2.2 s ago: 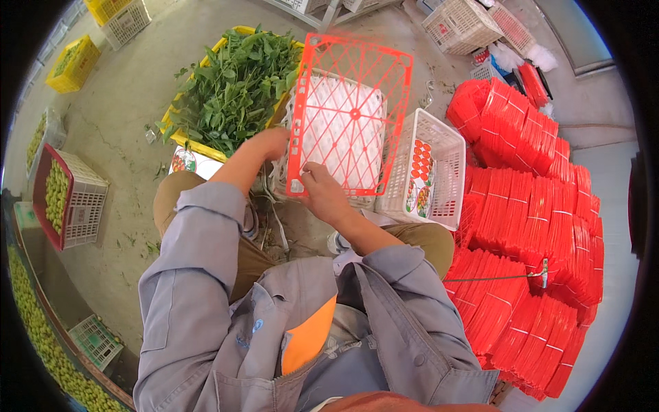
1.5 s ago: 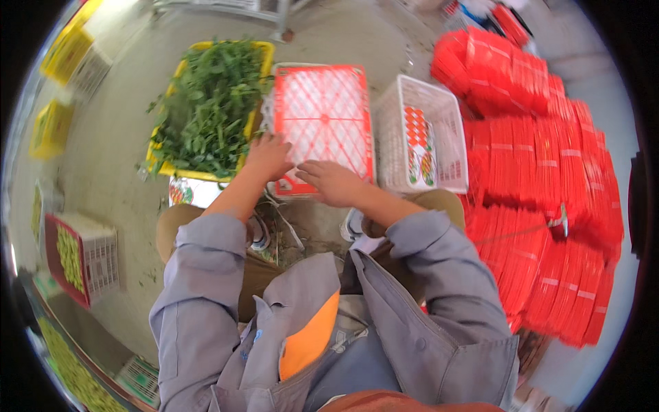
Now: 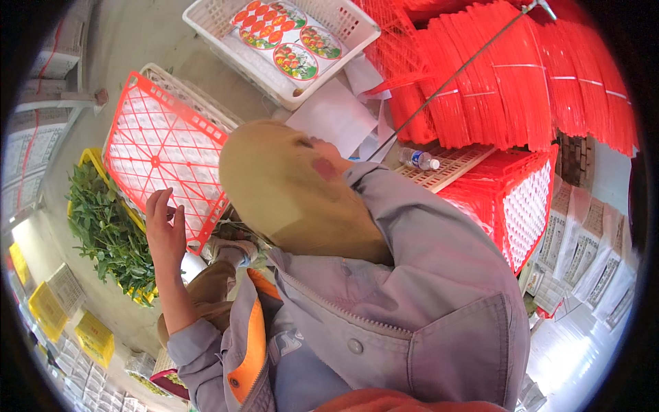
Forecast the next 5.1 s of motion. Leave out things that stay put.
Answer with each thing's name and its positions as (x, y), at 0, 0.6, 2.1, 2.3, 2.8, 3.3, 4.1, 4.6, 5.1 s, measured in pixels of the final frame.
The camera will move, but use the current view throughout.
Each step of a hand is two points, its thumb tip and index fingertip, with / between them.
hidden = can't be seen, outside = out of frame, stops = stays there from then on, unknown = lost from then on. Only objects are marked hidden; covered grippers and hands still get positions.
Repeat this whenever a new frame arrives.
white backing sheet of large oval labels: (193, 266) (193, 266) (193, 266) (193, 266) (193, 266) (193, 266) (195, 266) (202, 264) (109, 349)
stack of fruit-picture label sheets: (293, 46) (293, 46) (282, 37) (284, 47) (289, 49) stops
blank white backing paper: (332, 115) (360, 103) hidden hidden (308, 200) (308, 200) (308, 200) (308, 200) hidden
left hand: (179, 209)/(170, 189) (179, 209)/(171, 190) (174, 205)/(164, 185) (174, 205)/(164, 182) (142, 230)/(129, 212) (145, 309)/(145, 305) (211, 270)/(213, 268) (213, 276)/(214, 272) (119, 335)/(118, 335)
right hand: (307, 152)/(307, 145) (374, 113)/(381, 113) (306, 53)/(309, 53) (311, 65)/(312, 64) (325, 42)/(331, 37) (276, 8)/(279, 10) (210, 88)/(213, 86) (185, 106)/(186, 106) (113, 255)/(100, 269)

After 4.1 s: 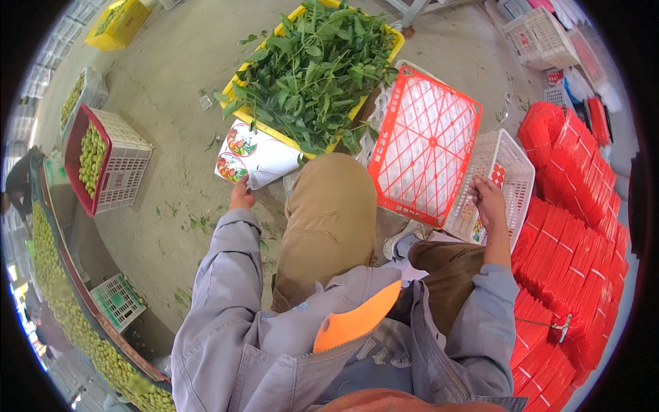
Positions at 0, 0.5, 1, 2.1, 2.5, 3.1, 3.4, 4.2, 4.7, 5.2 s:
white backing sheet of large oval labels: (252, 157) (255, 164) (204, 43) (451, 137) (442, 169) (435, 168) (428, 152) (427, 153) (410, 134) (416, 142)
large oval fruit-picture sticker: hidden hidden hidden hidden hidden hidden (485, 81) hidden hidden (476, 63)
left hand: (249, 176)/(249, 176) (240, 178)/(241, 177) (240, 73)/(232, 69) (470, 153)/(478, 144) (457, 156)/(452, 149) (442, 145)/(448, 134) (434, 132)/(443, 107) (427, 132)/(435, 107) (430, 118)/(436, 101) (412, 117)/(421, 102)
right hand: (477, 180)/(474, 177) (470, 165)/(465, 162) (440, 137)/(442, 121) (476, 152)/(487, 135) (478, 157)/(483, 145) (474, 142)/(476, 138) (495, 136)/(488, 127) (490, 132)/(482, 128) (437, 152)/(466, 110) (490, 127)/(480, 122)

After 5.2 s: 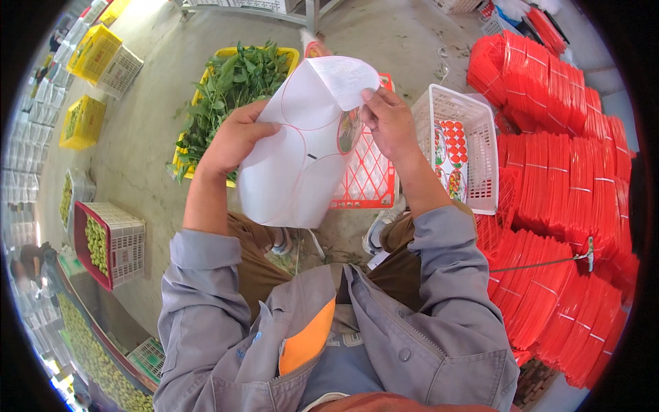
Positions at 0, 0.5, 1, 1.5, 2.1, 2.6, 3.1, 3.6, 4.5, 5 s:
white backing sheet of large oval labels: (302, 144) (240, 100) (228, 90) (232, 93) (238, 93) (240, 92) (253, 66) (231, 102) (217, 122) (237, 116)
large oval fruit-picture sticker: (315, 48) (391, 63) (347, 116) (345, 126) (344, 128) stops
left hand: (276, 129)/(287, 110) (193, 105)/(195, 89) (190, 84)/(188, 75) (193, 84)/(192, 74) (197, 80)/(197, 71) (200, 78)/(202, 69) (207, 57)/(203, 45) (194, 98)/(188, 86) (209, 112)/(204, 91) (252, 109)/(247, 87)
right hand: (365, 93)/(357, 94) (405, 98)/(404, 87) (359, 144)/(357, 134) (357, 152)/(356, 144) (355, 152)/(351, 141) (351, 137)/(352, 120) (372, 118)/(376, 100) (452, 174)/(457, 181) (454, 168)/(453, 169) (449, 162)/(453, 170)

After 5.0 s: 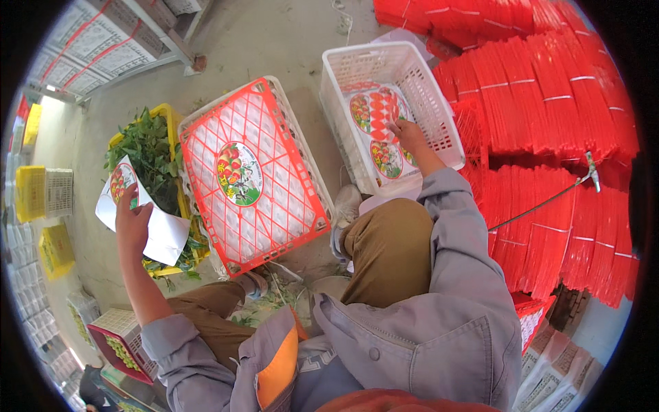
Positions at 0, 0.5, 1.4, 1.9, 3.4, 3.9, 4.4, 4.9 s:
white backing sheet of large oval labels: (142, 216) (127, 226) stops
sheet of small red oval stickers: (382, 113) (262, 211) (190, 158) (174, 159) (182, 213) (197, 219) (208, 226) (195, 198)
small yellow-green fruit: hidden hidden hidden hidden (226, 194) (237, 184) (250, 230) outside
left hand: (148, 205)/(134, 184) (290, 210)/(282, 170) (167, 171)/(156, 151) (176, 164)/(170, 148) (211, 212)/(204, 204) (226, 219)/(218, 214) (192, 227)/(197, 219) (182, 207)/(186, 196)
right hand: (388, 127)/(397, 132) (242, 185)/(248, 179) (383, 171)/(383, 165) (386, 137)/(389, 138) (235, 209)/(223, 175) (243, 199)/(233, 172) (275, 234)/(217, 194) outside

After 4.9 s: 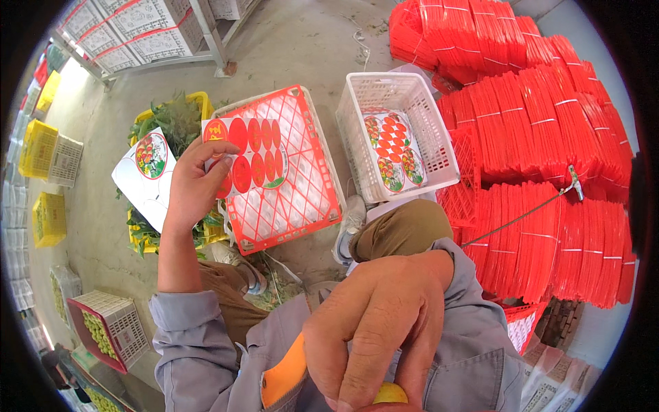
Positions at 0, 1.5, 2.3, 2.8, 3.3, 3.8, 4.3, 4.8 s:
sheet of small red oval stickers: (245, 152) (220, 135) (229, 124) (222, 121) (230, 125) (273, 139) (288, 135) (274, 145)
small yellow-green fruit: (389, 396) (332, 176) (304, 188) (327, 311) hidden hidden hidden hidden
small red oval sticker: hidden hidden hidden hidden hidden (261, 129) (269, 128) (277, 126)
left hand: (228, 161)/(234, 151) (211, 146)/(215, 135) (215, 145)/(207, 113) (209, 140)/(190, 104) (217, 143)/(197, 105) (264, 157)/(261, 141) (273, 166)/(275, 158) (265, 170)/(268, 161)
right hand: (404, 386)/(359, 400) (371, 172)/(319, 145) (331, 189)/(300, 164) (373, 323)/(328, 275) (413, 377)/(381, 380) (294, 159)/(290, 143) (285, 160)/(281, 143) (282, 157)/(277, 151)

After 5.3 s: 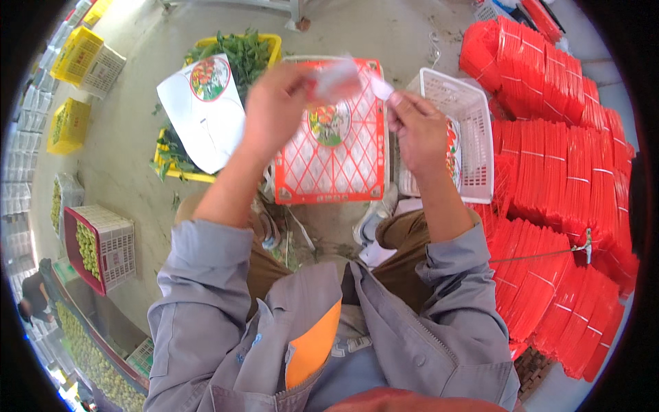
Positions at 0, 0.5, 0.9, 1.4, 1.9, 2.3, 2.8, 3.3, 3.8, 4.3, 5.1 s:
sheet of small red oval stickers: (332, 82) (270, 75) (271, 81) (279, 66) (323, 89) (329, 103) (319, 88) (313, 105) (249, 79) (242, 71) (245, 73)
small red oval sticker: (381, 89) (342, 174) (338, 175) (336, 176) stops
small red oval sticker: hidden hidden hidden hidden (297, 105) hidden hidden hidden (369, 54) (337, 70) hidden
left hand: (303, 87)/(309, 75) (247, 59)/(250, 58) (244, 61)/(248, 61) (256, 64)/(256, 60) (300, 88)/(304, 83) (313, 104)/(314, 95) (315, 110)/(314, 107) (313, 112)/(315, 106) (214, 60)/(215, 61) (203, 55)/(200, 52) (205, 55)/(203, 51)
right hand: (392, 101)/(387, 100) (347, 190)/(347, 187) (343, 191)/(344, 189) (335, 199)/(333, 179) (335, 109)/(337, 86) (326, 102)/(327, 81) (326, 114)/(323, 97) (328, 111)/(323, 101) (374, 65)/(369, 64) (343, 77)/(344, 75) (331, 88)/(334, 72)

